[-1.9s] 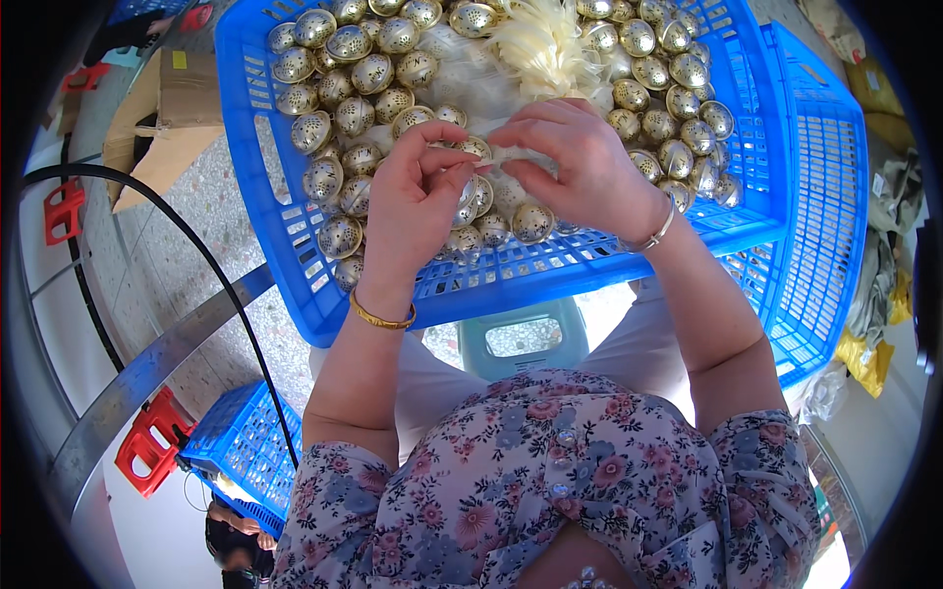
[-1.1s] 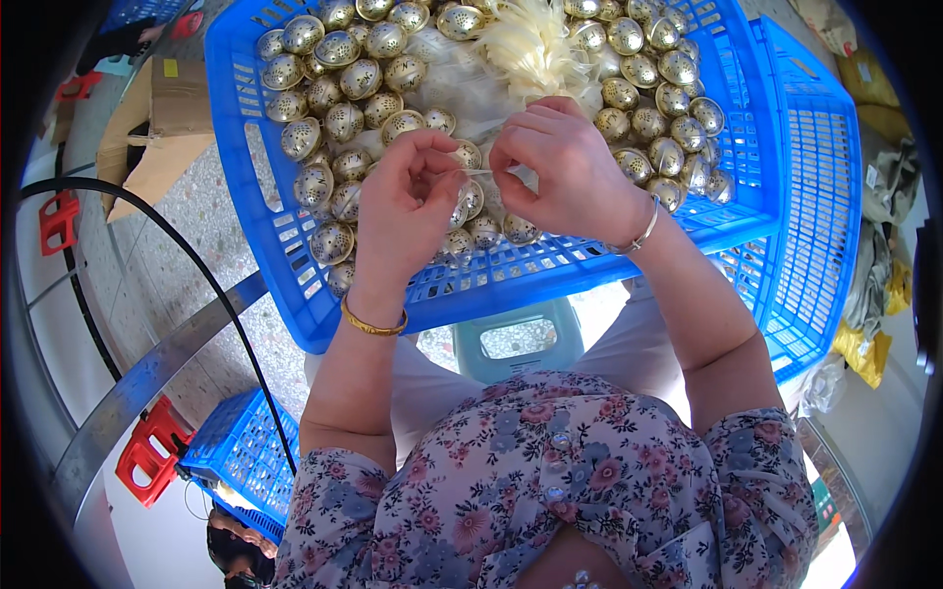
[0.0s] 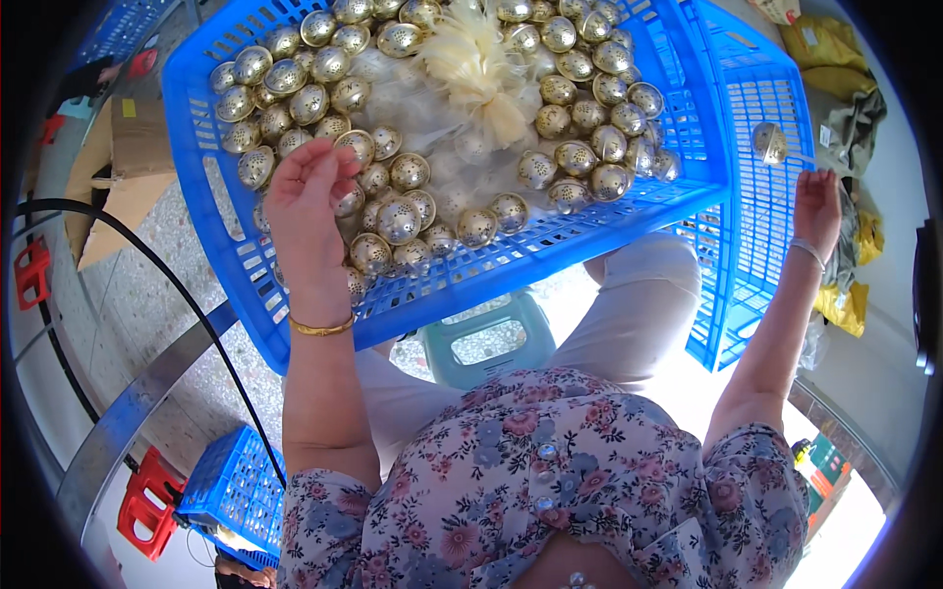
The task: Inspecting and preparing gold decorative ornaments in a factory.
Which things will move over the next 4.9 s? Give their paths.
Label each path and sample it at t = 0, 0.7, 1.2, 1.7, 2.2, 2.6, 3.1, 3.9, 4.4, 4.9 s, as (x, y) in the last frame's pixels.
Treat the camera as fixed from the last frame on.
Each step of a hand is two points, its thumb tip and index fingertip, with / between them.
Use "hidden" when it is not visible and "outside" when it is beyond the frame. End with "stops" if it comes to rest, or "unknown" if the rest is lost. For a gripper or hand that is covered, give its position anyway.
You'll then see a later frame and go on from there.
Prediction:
sheer cream ribbon strip: hidden hidden (535, 73) (466, 131) (434, 152) (527, 133) (408, 163) (424, 167) (412, 158) (416, 161)
bundle of cream ribbons: (476, 66) (476, 66) (476, 66) (459, 74) (457, 74) (485, 59) stops
left hand: (329, 154)/(331, 142) (306, 142)/(322, 139) (316, 139)/(341, 145) (423, 167)/(426, 161) (437, 195)/(438, 178) (472, 239)/(485, 234) (338, 164)/(367, 176) (413, 179)/(415, 165) (396, 167)/(406, 165) (417, 168)/(426, 160)
right hand: (830, 178)/(824, 176) (593, 70)/(585, 60) (538, 71)/(541, 66) (494, 113)/(487, 119) (448, 130)/(432, 136) (546, 49)/(529, 41) (435, 151)/(416, 139) (432, 161)/(431, 165) (429, 159)/(411, 143) (427, 167)/(419, 162)

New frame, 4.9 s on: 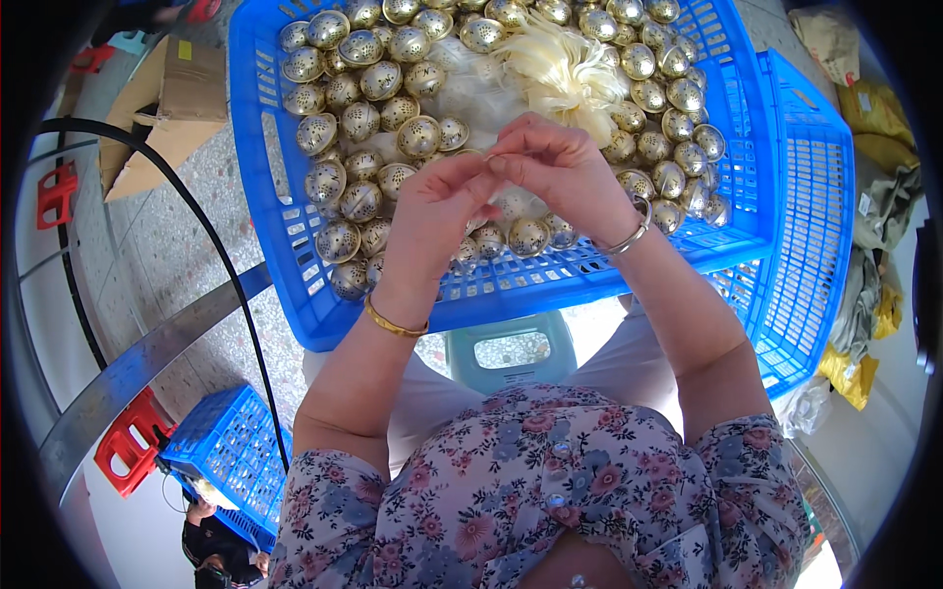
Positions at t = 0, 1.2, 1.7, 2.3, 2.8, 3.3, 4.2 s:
gold perforated ornament: (418, 135) (418, 135) (402, 113) (443, 147) (468, 182) (477, 182) (482, 193)
sheer cream ribbon strip: (489, 159) (493, 174) (541, 142) (529, 137) (512, 179) (507, 172) (503, 168)
left hand: (489, 167)/(497, 160) (479, 176)/(482, 170) (437, 120)/(403, 120) (461, 171)/(444, 122) (485, 202)/(473, 149) (489, 201)/(485, 146) (483, 206)/(500, 157)
right hand: (500, 168)/(492, 161) (513, 173)/(511, 170) (549, 135)/(552, 135) (539, 136)/(539, 139) (512, 165)/(507, 172) stops

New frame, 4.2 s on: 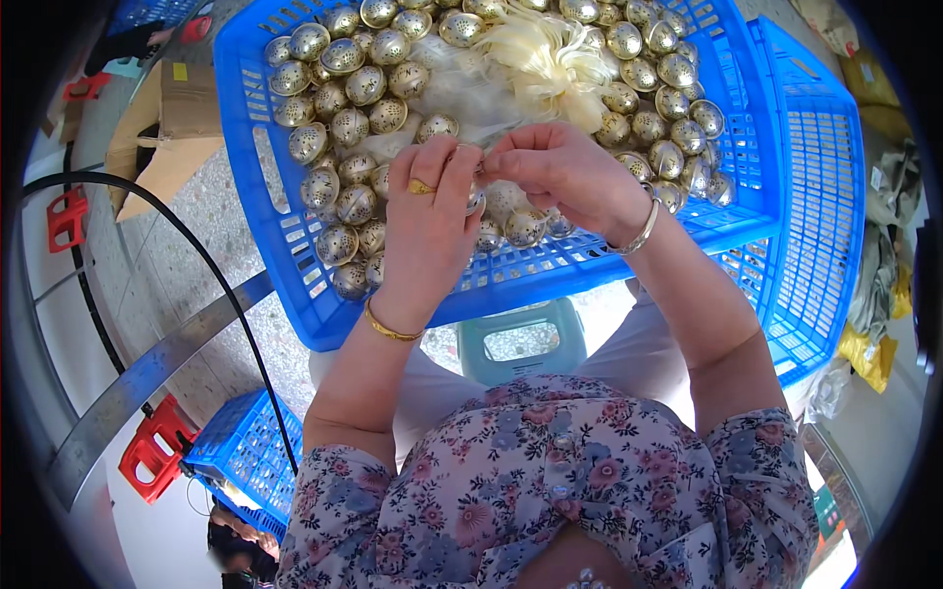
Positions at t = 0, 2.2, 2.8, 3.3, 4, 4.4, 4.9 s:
sheer cream ribbon strip: (483, 162) (464, 172) (458, 153) (461, 166) (478, 170) (481, 178) (494, 160)
left hand: (470, 201)/(477, 151) (440, 158)/(449, 161) (444, 162)/(454, 136) (457, 161)/(471, 163) (477, 177)/(482, 184) (483, 187)/(485, 191) (480, 182)/(485, 182)
right hand: (491, 165)/(488, 171) (475, 183)/(475, 176) (466, 176)/(462, 179) (473, 190)/(463, 182) (493, 172)/(493, 165) (500, 176)/(492, 168) (501, 154)/(503, 158)

